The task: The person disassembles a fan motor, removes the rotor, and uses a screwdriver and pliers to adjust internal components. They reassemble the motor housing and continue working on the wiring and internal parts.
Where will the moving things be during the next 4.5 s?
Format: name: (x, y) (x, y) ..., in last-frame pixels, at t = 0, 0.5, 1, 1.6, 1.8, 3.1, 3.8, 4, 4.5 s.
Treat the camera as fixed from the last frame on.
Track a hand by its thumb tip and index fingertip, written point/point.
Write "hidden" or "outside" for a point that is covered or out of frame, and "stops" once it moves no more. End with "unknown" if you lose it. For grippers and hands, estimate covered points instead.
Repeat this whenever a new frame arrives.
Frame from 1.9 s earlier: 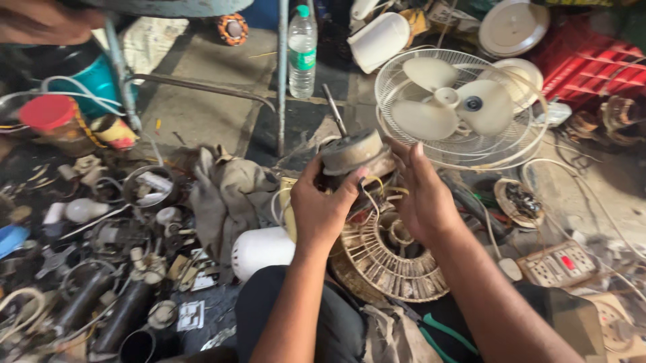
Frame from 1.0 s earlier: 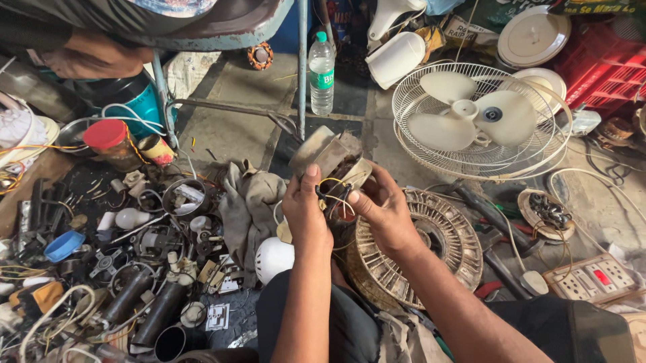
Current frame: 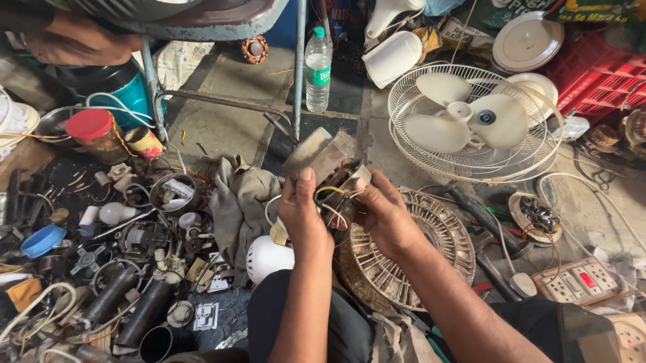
fan motor body with wires: (331, 173) (327, 171) (382, 177) (443, 224) (449, 231) (410, 225) (409, 233) (414, 236) (389, 216)
round metal motor end cap: (308, 150) (300, 150) (369, 152) (457, 209) (460, 218) (417, 211) (412, 219) (418, 222) (392, 194)
cream plastic fan mounting base: (280, 232) (280, 232) (331, 232) (385, 204) (389, 196) (344, 204) (329, 201) (338, 200) (324, 201)
left hand: (304, 171)/(309, 163) (303, 169)/(306, 167) (380, 166)/(362, 158) (476, 222)/(433, 196) (475, 234)/(438, 206) (433, 237)/(399, 189) (424, 244)/(395, 195) (427, 246)/(398, 197) (406, 218)/(376, 180)
right hand: (363, 180)/(349, 174) (396, 213)/(393, 198) (391, 211)/(412, 205) (450, 259)/(448, 262) (448, 273)/(449, 281) (424, 213)/(434, 191) (419, 187)/(419, 179) (434, 188)/(431, 178) (452, 359)/(442, 303)

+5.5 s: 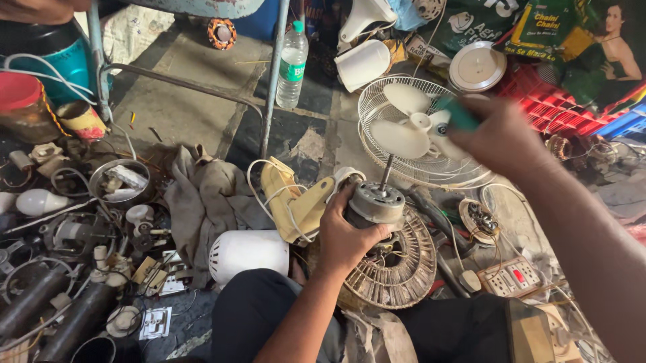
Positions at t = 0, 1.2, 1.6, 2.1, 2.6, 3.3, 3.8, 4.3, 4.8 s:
fan motor body with wires: (372, 217) (367, 213) (367, 212) (365, 214) (369, 218) (379, 217) (391, 216) (389, 220) (385, 218)
round metal motor end cap: (378, 200) (374, 196) (373, 193) (375, 196) (380, 202) (390, 204) (403, 201) (398, 201) (394, 201)
green-handled pliers: (454, 113) (449, 175) (415, 259) (420, 260) stops
yellow screwdriver: hidden hidden hidden hidden hidden (434, 361) outside (449, 264) (415, 237)
cream plastic fan mounting base: (295, 204) (295, 201) (297, 203) (297, 202) (306, 204) (315, 209) (320, 201) (313, 202) (307, 201)
left hand: (387, 226)/(358, 185) (385, 220)/(353, 181) (383, 216)/(352, 177) (388, 222)/(355, 179) (390, 231)/(364, 187) (395, 221)/(368, 193) (407, 215)/(378, 188) (382, 207)/(374, 186) (373, 205)/(371, 183)
right hand: (444, 144)/(438, 112) (446, 206)/(456, 180) (417, 242)/(430, 213) (361, 214)/(378, 186) (371, 214)/(381, 195) (420, 212)/(424, 203) outside (436, 275)/(439, 261) (406, 248)/(407, 242)

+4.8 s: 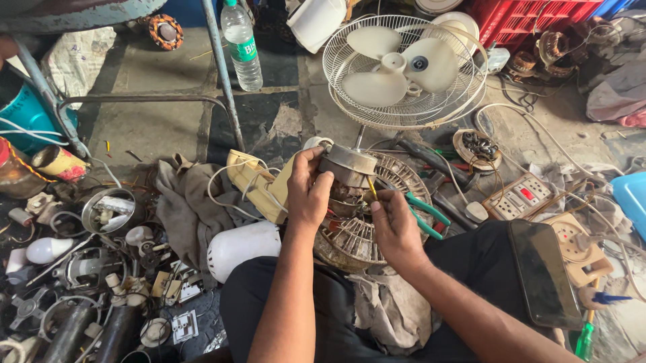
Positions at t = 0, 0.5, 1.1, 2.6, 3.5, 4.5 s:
fan motor body with wires: (345, 182) (347, 181) (347, 179) (302, 195) (320, 181) (332, 189)
round metal motor end cap: (350, 161) (353, 162) (353, 161) (309, 176) (330, 155) (341, 157)
yellow screwdriver: (374, 194) (385, 184) (377, 192) (312, 183) (345, 143) (359, 149)
cream plastic fan mounting base: (260, 187) (261, 187) (264, 187) (213, 213) (233, 193) (258, 165)
left hand: (329, 172)/(322, 149) (357, 186)/(327, 155) (357, 184)/(326, 151) (318, 202)/(289, 172) (335, 188)/(303, 164) (343, 205)/(322, 166)
right hand: (374, 205)/(376, 199) (392, 186)/(390, 188) (384, 202)/(382, 196) (326, 175)/(327, 172) (336, 169)/(351, 147) (343, 176)/(357, 153)

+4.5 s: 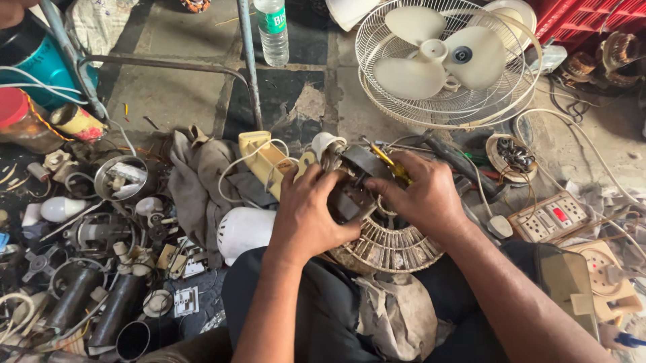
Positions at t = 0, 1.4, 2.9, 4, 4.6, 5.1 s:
fan motor body with wires: (351, 200) (348, 204) (326, 224) (361, 216) (396, 220) (397, 220)
round metal motor end cap: (366, 164) (359, 166) (361, 154) (383, 145) stops
yellow screwdriver: (391, 163) (396, 172) (386, 139) (442, 219) (467, 235) (463, 242)
left hand: (361, 219)/(343, 172) (367, 231)/(354, 190) (345, 232)/(326, 203) (379, 236)/(380, 199) (407, 243)/(424, 185) (341, 205)/(331, 200)
right hand: (366, 187)/(386, 162) (383, 186)/(394, 163) (379, 171)/(391, 151) (430, 220)/(432, 212) (454, 217)/(448, 222) (448, 223)/(446, 226)

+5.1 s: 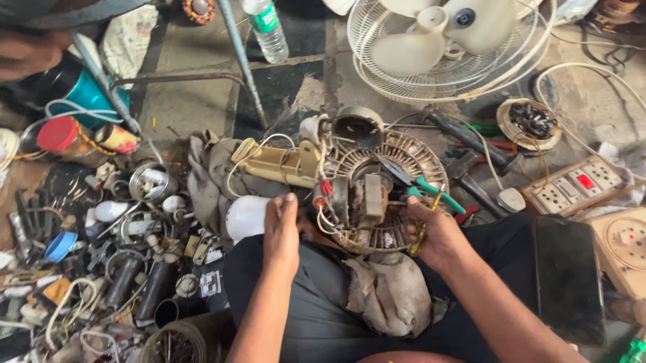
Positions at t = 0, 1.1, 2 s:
fan motor body with wires: (361, 200) (343, 207) (344, 202)
yellow screwdriver: (427, 217) (379, 214) (378, 222)
left hand: (294, 190)/(295, 186) (293, 194)/(313, 185) (361, 222)/(309, 174)
right hand: (412, 199)/(410, 202) (357, 235)/(371, 181) (379, 230)/(379, 218)

